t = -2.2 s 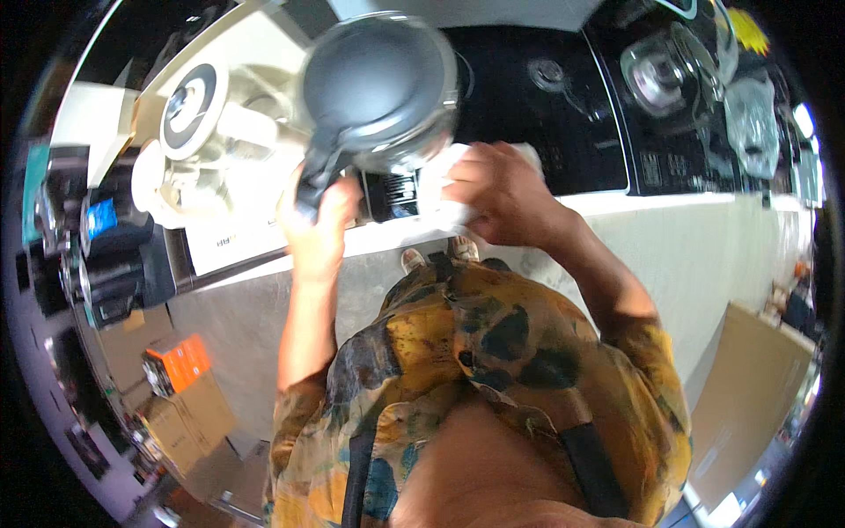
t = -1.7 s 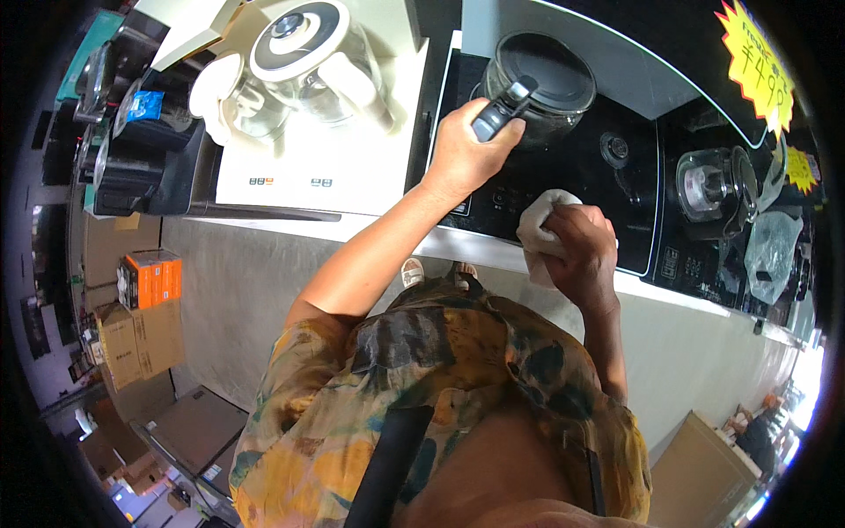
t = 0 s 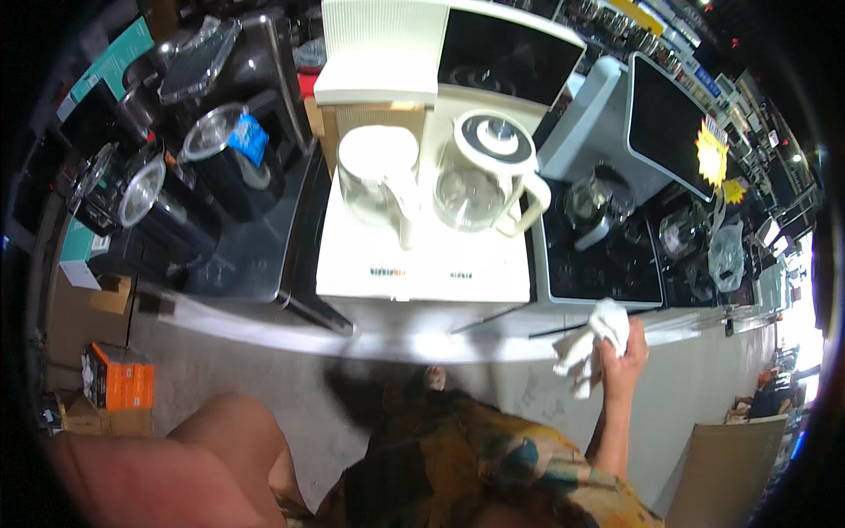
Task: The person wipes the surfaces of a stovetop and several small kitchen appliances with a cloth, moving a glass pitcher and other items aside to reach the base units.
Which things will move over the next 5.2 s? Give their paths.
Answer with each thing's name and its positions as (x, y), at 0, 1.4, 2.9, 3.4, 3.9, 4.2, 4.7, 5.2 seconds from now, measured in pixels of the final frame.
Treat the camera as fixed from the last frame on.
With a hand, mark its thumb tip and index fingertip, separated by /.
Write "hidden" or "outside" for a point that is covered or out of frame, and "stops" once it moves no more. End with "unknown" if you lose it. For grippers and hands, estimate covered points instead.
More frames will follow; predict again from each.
white cloth: (594, 343) (470, 271) (334, 165) (367, 208) (370, 150) (367, 212) (372, 215) (373, 260)
clear pitcher with white lid: (379, 178) (355, 174) (215, 209) (196, 231) (195, 248) (196, 233) (259, 199) (317, 173)
right hand: (604, 342)/(615, 323) (462, 285)/(478, 254) (333, 181)/(328, 165) (330, 240)/(330, 233) (336, 173)/(339, 167) (324, 259)/(327, 245) (357, 194)/(358, 193) (373, 289)/(374, 248)

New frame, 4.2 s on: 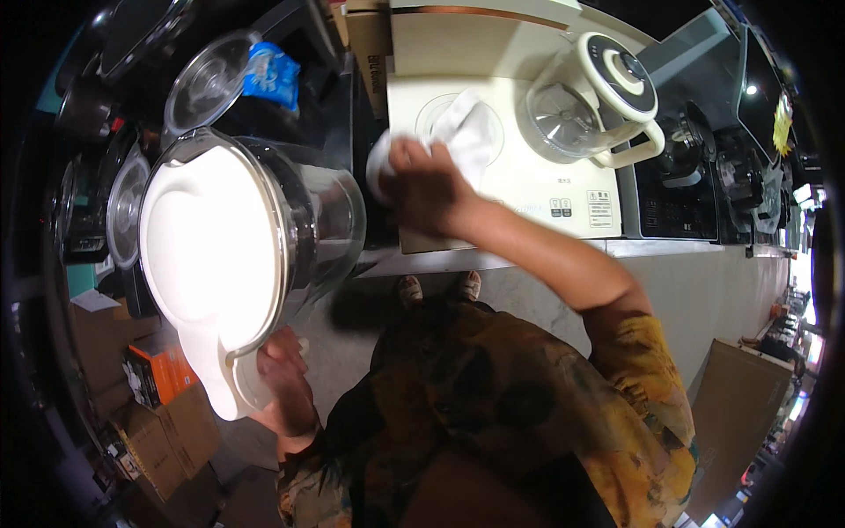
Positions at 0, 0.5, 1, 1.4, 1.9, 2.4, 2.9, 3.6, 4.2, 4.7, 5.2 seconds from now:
white cloth: (446, 139) (452, 141) (468, 200) (515, 234) (635, 241) (621, 214) (644, 233) (648, 233) (642, 164) (607, 116) (544, 88)
clear pitcher with white lid: (244, 244) (347, 168) (422, 108) (473, 92) (456, 94) (631, 113) stops
cream glass kettle with knobbed lid: (590, 102) (590, 102) (590, 102) (590, 102) (590, 102) (590, 102) (592, 94) (590, 91) (591, 141) (545, 185) (537, 200)
left hand: (264, 356)/(269, 362) (335, 288)/(315, 296) (392, 198)/(377, 169) (445, 151)/(429, 123) (436, 168)/(405, 138) (610, 196)/(605, 175) (589, 147)/(578, 140) (581, 135)/(563, 129) (592, 248)/(534, 201) (541, 342)/(459, 277) (525, 359)/(441, 287)
right hand: (399, 201)/(398, 183) (431, 117)/(430, 115) (469, 234)/(470, 187) (524, 259)/(523, 232) (648, 238)/(652, 214) (626, 232)/(635, 166) (646, 254)/(649, 219) (658, 245)/(654, 215) (634, 173)/(668, 159) (578, 119)/(565, 93) (510, 107)/(492, 96)

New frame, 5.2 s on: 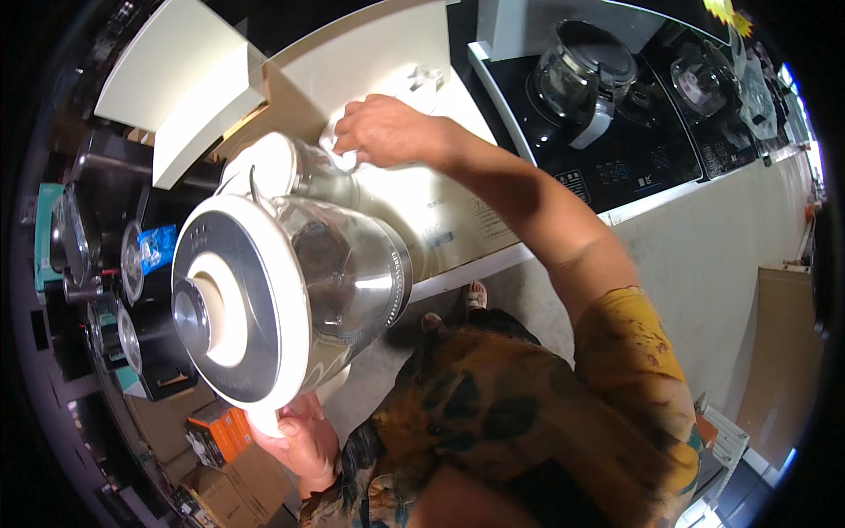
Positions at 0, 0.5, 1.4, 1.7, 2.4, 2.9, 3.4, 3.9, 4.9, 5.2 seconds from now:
white cloth: (389, 108) (449, 103) (465, 96) (474, 103) (482, 105) (529, 189) (459, 254) (488, 289) (531, 310) (587, 255)
cream glass kettle with knobbed lid: (284, 293) (313, 268) (326, 264) (318, 264) (318, 254) (302, 199) (371, 138) (385, 113) stops
left hand: (281, 425)/(261, 369) (297, 403)/(277, 349) (308, 402)/(287, 341) (303, 401)/(285, 340) (294, 391)/(280, 338) (257, 347)/(277, 300) (315, 220)/(326, 224) (358, 162)/(360, 159) (379, 160)/(373, 158) (390, 170)/(378, 169)
right hand: (361, 149)/(341, 148) (432, 110)/(432, 103) (455, 80)/(452, 29) (455, 79)/(445, 40) (437, 120)/(407, 103) (465, 203)/(449, 180) (414, 295)/(397, 288) (454, 350)/(440, 351) (550, 342)/(541, 333) (610, 281)/(621, 206)

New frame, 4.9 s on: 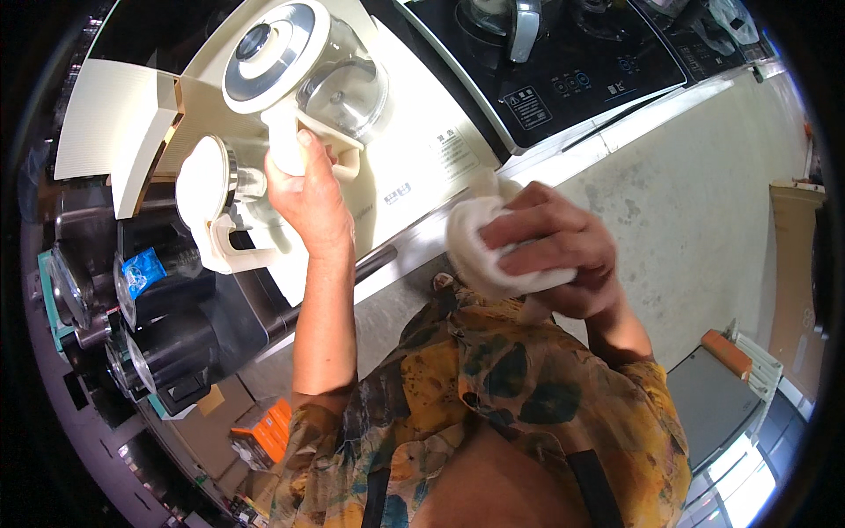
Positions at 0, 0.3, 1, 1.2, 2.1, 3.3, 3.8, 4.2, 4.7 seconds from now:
white cloth: (491, 248) (545, 170) (425, 197) (402, 215) (370, 329) (326, 318) (484, 183) (348, 328) (419, 342)
cream glass kettle with knobbed lid: (306, 79) (312, 84) (324, 132) stops
left hand: (304, 130)/(303, 130) (322, 136)/(313, 139) (280, 308)/(269, 289) (283, 304)/(278, 280) (273, 331)/(277, 292) (270, 307)/(281, 273) (276, 311)/(283, 276) (333, 322)/(327, 301) (387, 316)/(379, 324)
right hand: (525, 283)/(506, 274) (582, 197)/(575, 104) (434, 194)/(422, 140) (416, 217)/(405, 166) (383, 330)/(363, 301) (316, 308)/(320, 286) (491, 169)/(511, 168) (354, 331)/(349, 316) (434, 366)/(419, 318)

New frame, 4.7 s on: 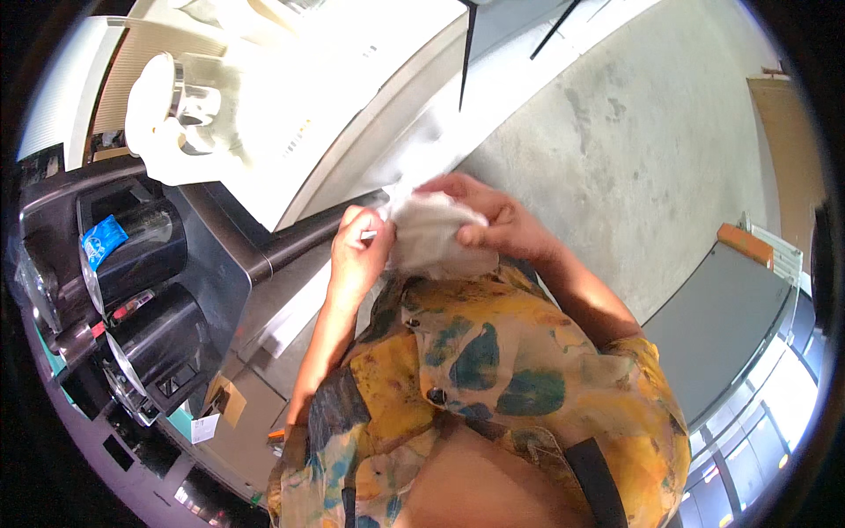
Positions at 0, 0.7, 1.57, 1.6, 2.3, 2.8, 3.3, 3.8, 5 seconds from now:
white cloth: (433, 235) (483, 67) (472, 78) (468, 87) (415, 96) (413, 126) (445, 100) (420, 148) (373, 180)
left hand: (388, 222)/(381, 235) (246, 284)/(225, 254) (253, 281)/(236, 254) (253, 281)/(236, 255) (256, 271)/(240, 247) (228, 285)/(203, 250) (173, 300)/(168, 274) (173, 253)/(166, 238) (161, 282)/(152, 273)
right hand: (459, 242)/(425, 199) (473, 70)/(492, 56) (468, 79)/(482, 71) (464, 84)/(479, 78) (385, 111)/(420, 97) (398, 126)/(424, 124) (431, 103)/(451, 100) (428, 144)/(424, 142) (376, 178)/(375, 175)

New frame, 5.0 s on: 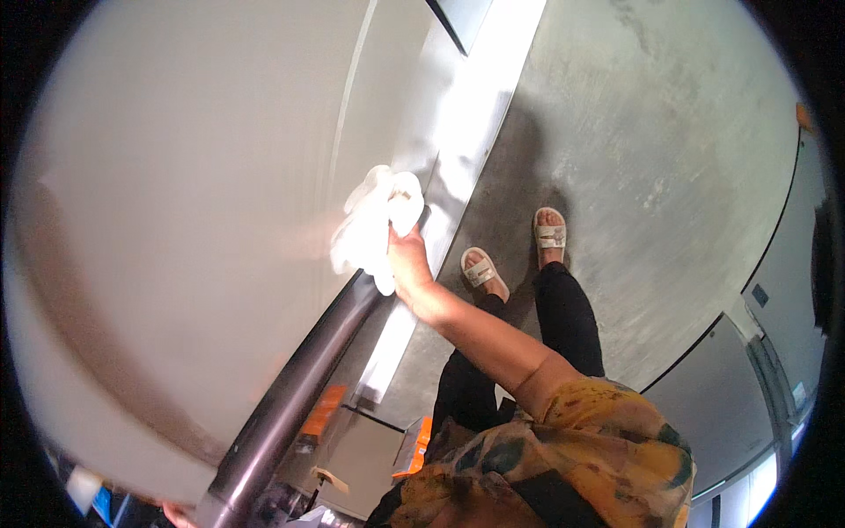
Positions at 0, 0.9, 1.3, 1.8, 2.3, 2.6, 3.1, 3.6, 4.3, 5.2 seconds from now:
white cloth: (378, 222) (206, 513) (248, 518) outside hidden hidden hidden hidden hidden hidden
left hand: (168, 507)/(162, 483) (187, 502)/(167, 480) outside outside outside outside outside (240, 504)/(225, 504) (234, 502)/(222, 504) (237, 499)/(226, 497)
right hand: (379, 219)/(379, 211) (278, 502)/outside outside/(195, 494) outside unknown

